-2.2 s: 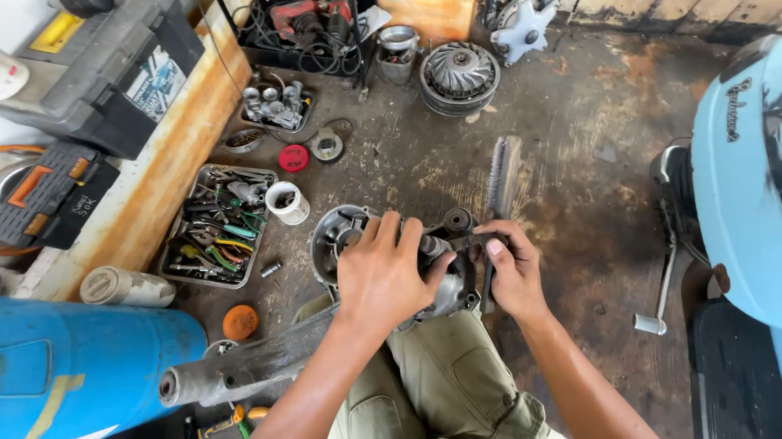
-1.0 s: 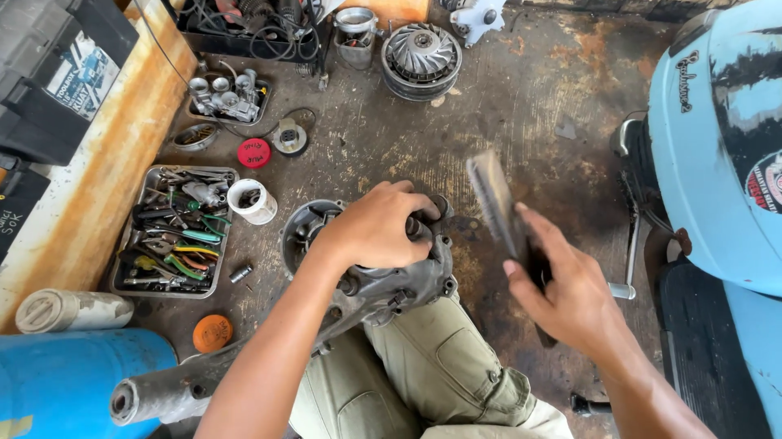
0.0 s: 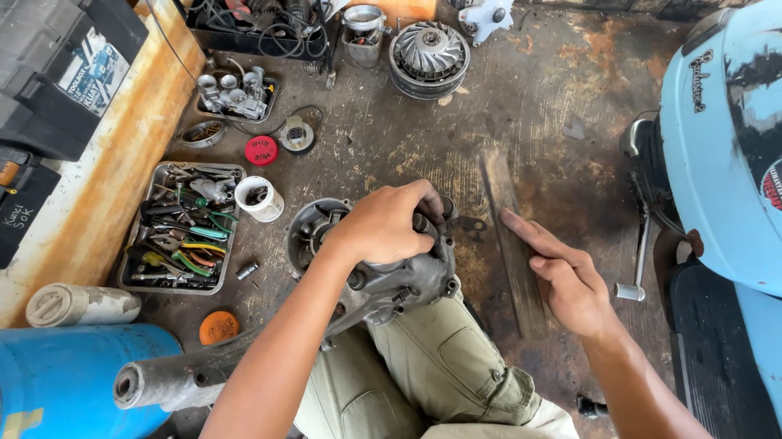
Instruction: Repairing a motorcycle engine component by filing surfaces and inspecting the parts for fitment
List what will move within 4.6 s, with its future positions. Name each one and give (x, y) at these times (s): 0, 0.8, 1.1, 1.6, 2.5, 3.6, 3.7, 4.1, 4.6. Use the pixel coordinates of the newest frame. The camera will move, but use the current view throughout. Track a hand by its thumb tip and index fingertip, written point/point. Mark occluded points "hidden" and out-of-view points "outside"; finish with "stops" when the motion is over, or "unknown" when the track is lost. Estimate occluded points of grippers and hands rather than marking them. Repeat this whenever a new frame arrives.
wooden-handled wire brush: (512, 241) (542, 232) (503, 273) (462, 282) (444, 280) (336, 315) (332, 320) (278, 318) (292, 289)
grey metal engine crankcase with long arm: (348, 290) (342, 295) (335, 299) (321, 306) (288, 336) outside outside outside (189, 418)
left hand: (424, 242)/(436, 216) (412, 243)/(422, 211) (408, 248)/(404, 207) (407, 248)/(398, 206) (395, 273)/(369, 241) (267, 339)/(200, 370) (259, 357)/(188, 390) (254, 342)/(191, 367) (259, 296)/(210, 290)
right hand: (531, 256)/(508, 216) (541, 245)/(547, 225) (492, 289)/(505, 294) (451, 298)/(441, 279) (442, 304)/(442, 298) (351, 350)/(353, 335) (346, 357)/(349, 340) (289, 358)/(295, 329) (299, 313)/(296, 296)

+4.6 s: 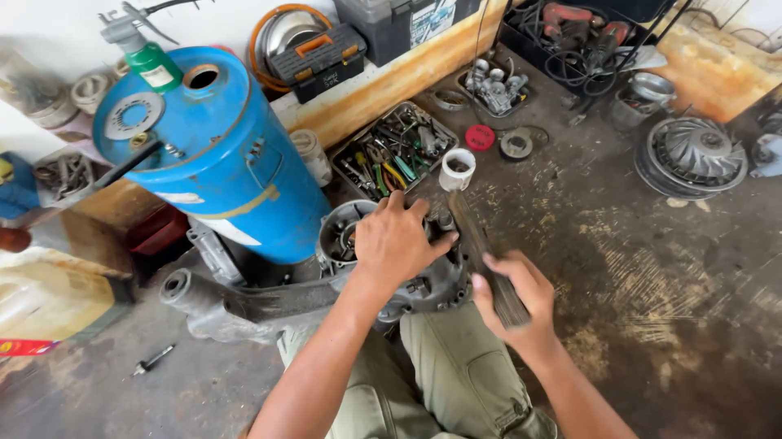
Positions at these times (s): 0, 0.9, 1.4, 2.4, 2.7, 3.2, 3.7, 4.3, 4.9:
wooden-handled wire brush: (486, 256) (511, 253) (495, 262) (495, 251) (494, 258) (526, 262) (496, 239) (494, 251) (506, 237)
right hand: (477, 277)/(485, 263) (495, 264)/(510, 257) (487, 278)/(500, 271) (491, 265)/(497, 265) (489, 273)/(495, 271) (523, 271)/(532, 273) (492, 247)/(501, 245) (488, 259)/(496, 261) (504, 246)/(505, 241)

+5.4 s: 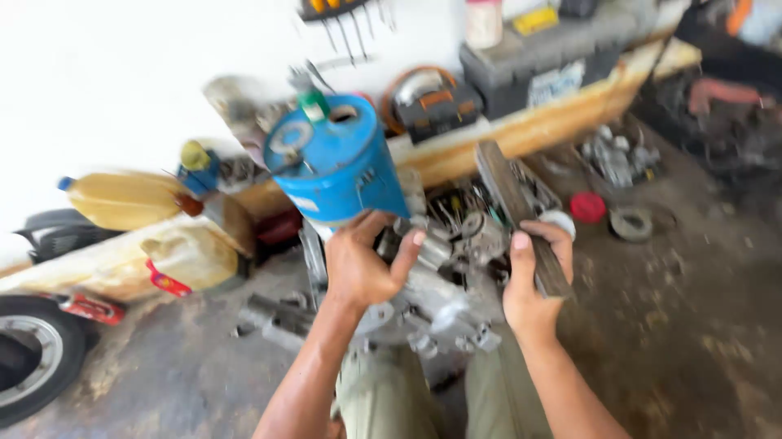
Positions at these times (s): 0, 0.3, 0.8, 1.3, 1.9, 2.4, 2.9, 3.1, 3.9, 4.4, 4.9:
wooden-handled wire brush: (522, 217) (477, 215) (372, 241) (345, 247) (318, 280) (264, 268) (270, 281) (270, 284) (269, 292) (268, 295) (260, 303)
grey metal engine crankcase with long arm: (415, 299) (378, 297) (312, 340) (302, 342) (306, 374) (281, 351) (287, 345) (287, 345) (287, 344) (289, 347) (280, 353)
left hand: (423, 238)/(402, 232) (355, 233)/(340, 240) (258, 305)/(268, 296) (252, 306)/(267, 312) (239, 363)/(265, 353) (228, 349)/(242, 342) (246, 351)/(261, 344) (247, 355)/(261, 346) (253, 363)/(266, 354) (252, 369)/(265, 358) (248, 372)/(255, 360)
right hand: (520, 238)/(524, 231) (473, 234)/(480, 224) (366, 269)/(376, 254) (344, 263)/(349, 259) (317, 304)/(320, 299) (270, 277)/(274, 274) (276, 289)/(278, 286) (278, 290)/(279, 288) (276, 301)/(278, 298) (276, 305)/(277, 303) (268, 317)/(267, 315)

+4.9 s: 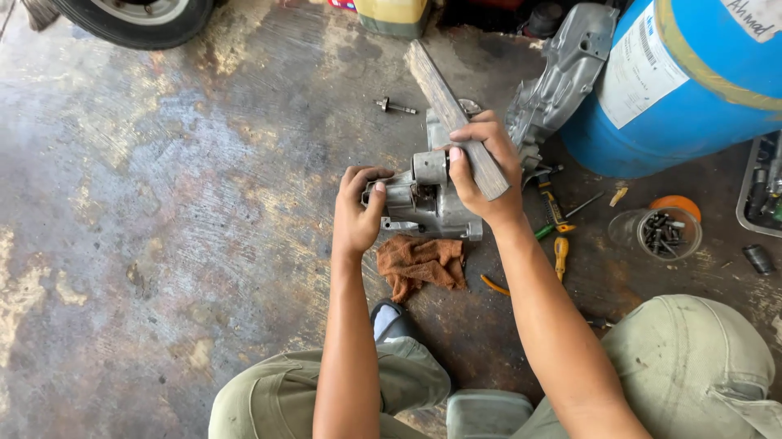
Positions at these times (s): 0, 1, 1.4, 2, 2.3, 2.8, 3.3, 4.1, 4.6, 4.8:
wooden-handled wire brush: (457, 119) (481, 111) (478, 119) (475, 122) (478, 128) (478, 136) (479, 137) (484, 128) (484, 131) (542, 152)
grey metal engine crankcase with long arm: (434, 195) (451, 194) (456, 193) (457, 196) (455, 195) (452, 198) (447, 196) (445, 174) (446, 181) (457, 184)
left hand: (382, 186)/(392, 175) (441, 164)/(423, 160) (436, 182)/(423, 172) (433, 209)/(433, 181) (436, 217)/(437, 195) (436, 196)/(431, 205) (437, 200)/(377, 186) (441, 211)/(381, 183) (441, 221)/(378, 186) (445, 221)/(381, 183)
right hand: (456, 146)/(454, 141) (471, 129)/(470, 125) (471, 139)/(471, 133) (458, 153)/(471, 141) (461, 153)/(475, 146) (460, 163)/(474, 158) (466, 163)/(476, 159) (467, 155)/(477, 142) (473, 150)/(479, 142) (553, 169)/(559, 139)

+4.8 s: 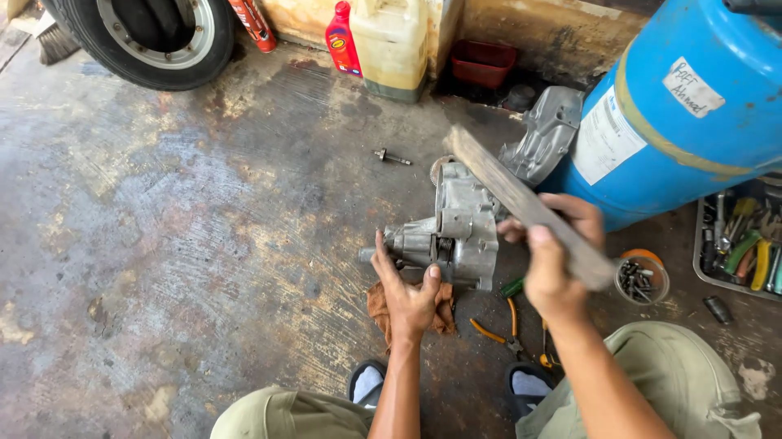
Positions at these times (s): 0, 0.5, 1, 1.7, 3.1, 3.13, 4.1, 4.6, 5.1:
wooden-handled wire brush: (528, 205) (556, 302) (460, 333) hidden (459, 365) stops
grey metal engine crankcase with long arm: (450, 232) (442, 225) (436, 229) (439, 223) (436, 223) (436, 220) (432, 218) stops
orange-brown rag: (415, 311) (415, 311) (415, 311) (438, 290) (472, 270) (468, 266) (457, 268) (447, 242) (455, 294)
left hand: (441, 267)/(377, 230) (433, 257)/(372, 231) (424, 255)/(365, 232) (430, 257)/(367, 230) (431, 252)/(369, 228) (430, 252)/(369, 228) (427, 252)/(364, 227) stops
right hand: (540, 222)/(543, 195) (565, 300)/(557, 288) (443, 326)/(453, 320) (451, 287)/(455, 288) (491, 247)/(476, 226) (477, 249)/(462, 229) (474, 252)/(462, 235) (445, 261)/(427, 237) (466, 271)/(461, 248)

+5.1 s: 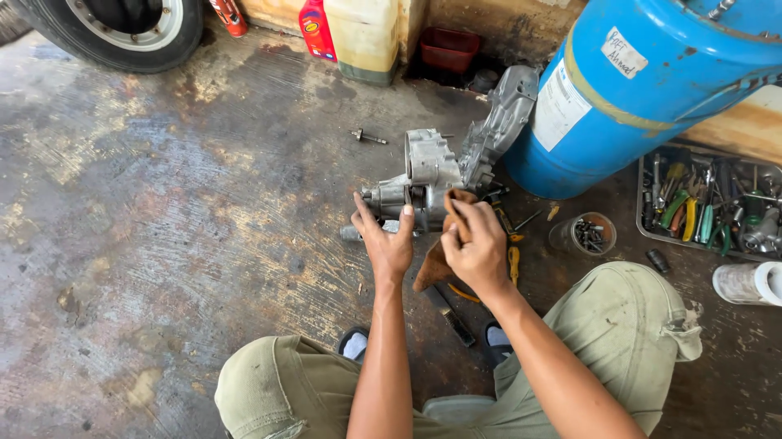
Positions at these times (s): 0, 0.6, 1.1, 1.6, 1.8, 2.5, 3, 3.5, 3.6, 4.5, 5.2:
orange-brown rag: (445, 241) (439, 199) (462, 231) (458, 184) (457, 185) (479, 212) (466, 194) (478, 191) (484, 197) (466, 190) (457, 179)
right hand: (454, 225)/(449, 203) (427, 217)/(418, 207) (486, 207)/(479, 193) (442, 207)/(444, 191) (448, 205)/(449, 200) (490, 199)/(485, 209) (461, 183)/(450, 171) (497, 180)/(481, 183) (503, 175)/(486, 164) (475, 179)/(460, 173) (455, 194)/(448, 203)

